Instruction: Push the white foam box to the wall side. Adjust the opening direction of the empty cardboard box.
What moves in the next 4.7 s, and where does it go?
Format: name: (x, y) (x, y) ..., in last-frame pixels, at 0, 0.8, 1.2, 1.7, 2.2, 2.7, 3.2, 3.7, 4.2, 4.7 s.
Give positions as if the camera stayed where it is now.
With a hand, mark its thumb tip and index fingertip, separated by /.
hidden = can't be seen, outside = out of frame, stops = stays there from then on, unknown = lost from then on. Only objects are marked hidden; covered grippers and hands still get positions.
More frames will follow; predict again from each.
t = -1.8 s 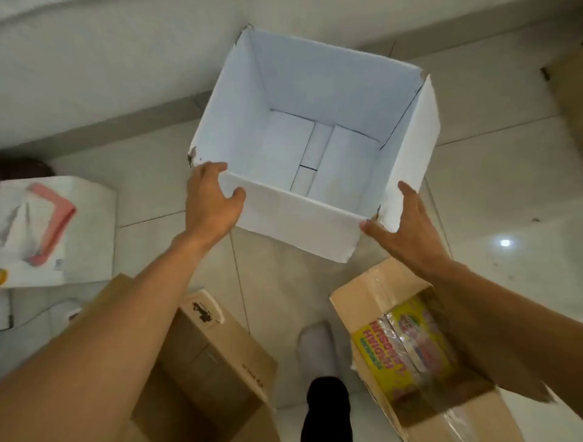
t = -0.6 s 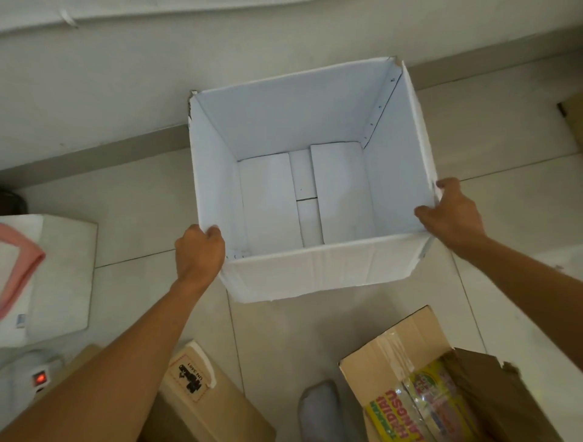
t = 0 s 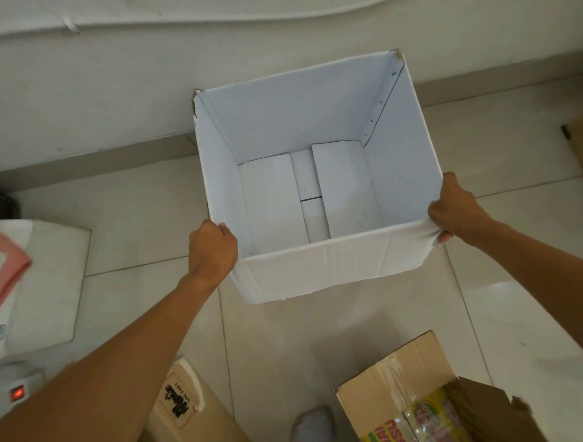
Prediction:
large white box: (314, 178) (314, 179) (325, 286) stops
plain brown cardboard box: (187, 410) (187, 410) (187, 410) (187, 410) (187, 410) (185, 410) (205, 420) (213, 415) (212, 406) (207, 411)
left hand: (216, 221)/(220, 237) (218, 212)/(206, 216) (206, 250)/(178, 235) outside outside outside outside outside outside outside
right hand: (437, 208)/(435, 188) (426, 199)/(445, 186) (422, 238)/(455, 211) outside outside outside outside outside outside outside

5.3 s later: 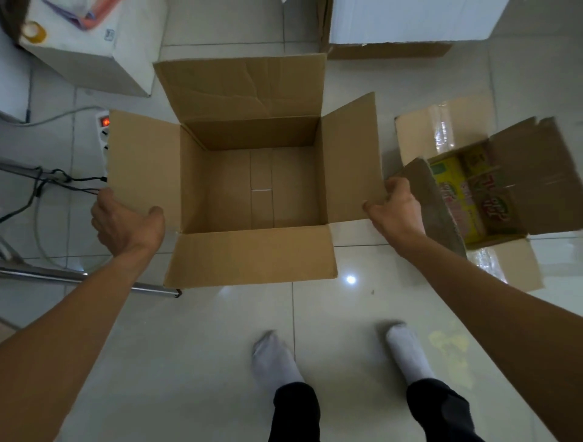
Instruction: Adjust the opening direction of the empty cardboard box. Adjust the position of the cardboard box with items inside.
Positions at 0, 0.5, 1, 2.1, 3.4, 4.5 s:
small cardboard box with yellow print: (474, 196) (474, 196) (474, 196) (484, 200) (461, 188) (461, 187)
left hand: (155, 210)/(109, 192) (350, 156)/(326, 133) (461, 163)/(432, 143) (429, 193)/(404, 193) (411, 194)/(400, 190) (419, 197)/(396, 192)
right hand: (364, 199)/(387, 181) (499, 215)/(501, 221) (564, 264)/(564, 269) (564, 232)/(564, 224) (565, 179)/(554, 170) (573, 181)/outside

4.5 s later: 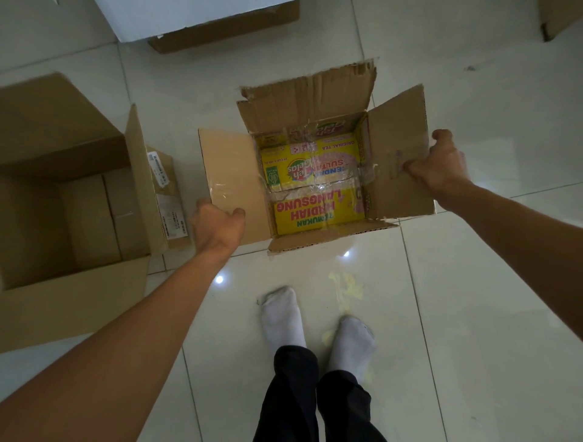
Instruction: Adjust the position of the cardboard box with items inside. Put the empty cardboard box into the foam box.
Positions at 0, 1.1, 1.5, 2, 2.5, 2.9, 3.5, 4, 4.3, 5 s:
plain brown cardboard box: (73, 214) (73, 214) (70, 214) (40, 217) outside hidden outside outside outside outside
left hand: (237, 210)/(219, 206) outside outside outside outside unknown
right hand: (403, 161)/(430, 137) (137, 212)/(167, 185) (128, 196)/(152, 184) (92, 191)/(106, 199) outside unknown

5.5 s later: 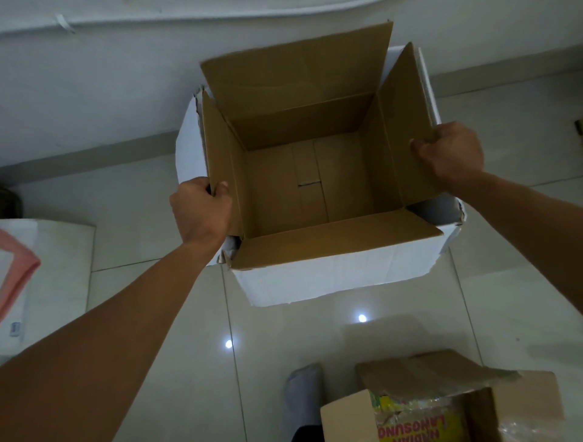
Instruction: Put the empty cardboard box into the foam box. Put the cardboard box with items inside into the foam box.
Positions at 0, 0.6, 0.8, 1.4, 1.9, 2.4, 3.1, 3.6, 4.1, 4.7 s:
plain brown cardboard box: (312, 173) (311, 177) (313, 179) (297, 85) stops
small cardboard box with yellow print: (433, 415) (433, 415) (433, 415) (433, 415) (433, 415) (427, 426) outside outside outside (359, 188)
left hand: (221, 181)/(219, 203) (230, 183)/(207, 177) (227, 190)/(203, 179) outside/(280, 427) outside outside outside outside outside (140, 189)/(133, 276)
right hand: (413, 137)/(423, 150) (426, 153)/(426, 139) (435, 162)/(442, 130) (542, 404)/(539, 362) outside outside/(558, 441) outside outside outside outside

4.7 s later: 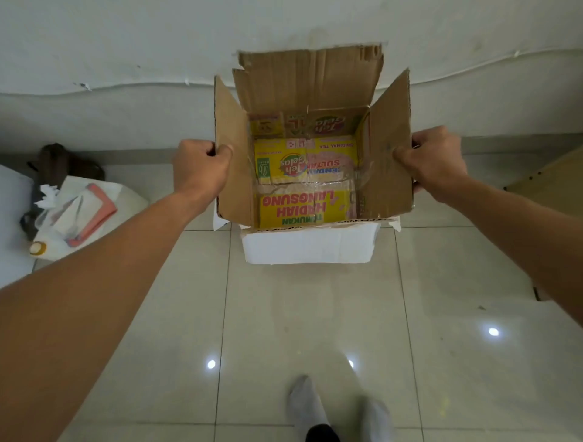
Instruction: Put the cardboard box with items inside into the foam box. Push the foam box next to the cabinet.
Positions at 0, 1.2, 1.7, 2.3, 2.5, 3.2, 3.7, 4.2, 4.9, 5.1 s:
large white box: (310, 244) (310, 244) (310, 244) (310, 244) (310, 244) (310, 244) (310, 244) (310, 244) (305, 198) (318, 215)
small cardboard box with yellow print: (307, 173) (302, 179) (303, 188) (302, 191) (302, 190) (302, 185) (304, 185) (305, 181) (303, 190) (313, 200)
left hand: (227, 146)/(220, 168) (257, 166)/(255, 180) (268, 176)/(260, 168) (282, 214)/(260, 191) (282, 214)/(260, 190) (301, 214)/(263, 193) (295, 204)/(264, 181) (258, 194)/(240, 165) (245, 194)/(243, 193) (253, 204)/(251, 204)
right hand: (398, 150)/(395, 156) (350, 168)/(350, 171) (345, 179)/(352, 179) (350, 205)/(347, 193) (350, 204)/(348, 193) (317, 147)/(315, 141) (328, 201)/(326, 186) (358, 191)/(358, 172) (371, 203)/(378, 201) (382, 212)/(390, 209)

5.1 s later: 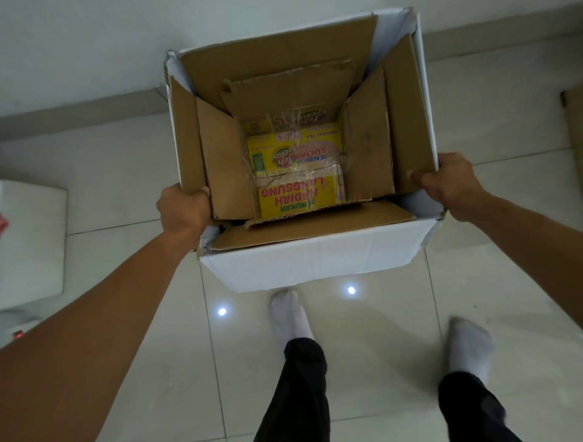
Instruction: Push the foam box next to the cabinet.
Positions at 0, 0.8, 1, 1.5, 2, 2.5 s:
large white box: (314, 248) (515, 312) (551, 295) outside outside outside
plain brown cardboard box: (278, 50) (496, 109) (547, 103) outside outside outside
small cardboard box with yellow print: (296, 164) (502, 218) (537, 209) outside outside outside
left hand: (201, 189)/(199, 188) (407, 245)/(385, 247) (453, 233)/(432, 234) (512, 176)/(489, 175) (526, 177)/(501, 176) outside/(541, 155)
right hand: (408, 170)/(418, 160) outside outside outside outside outside

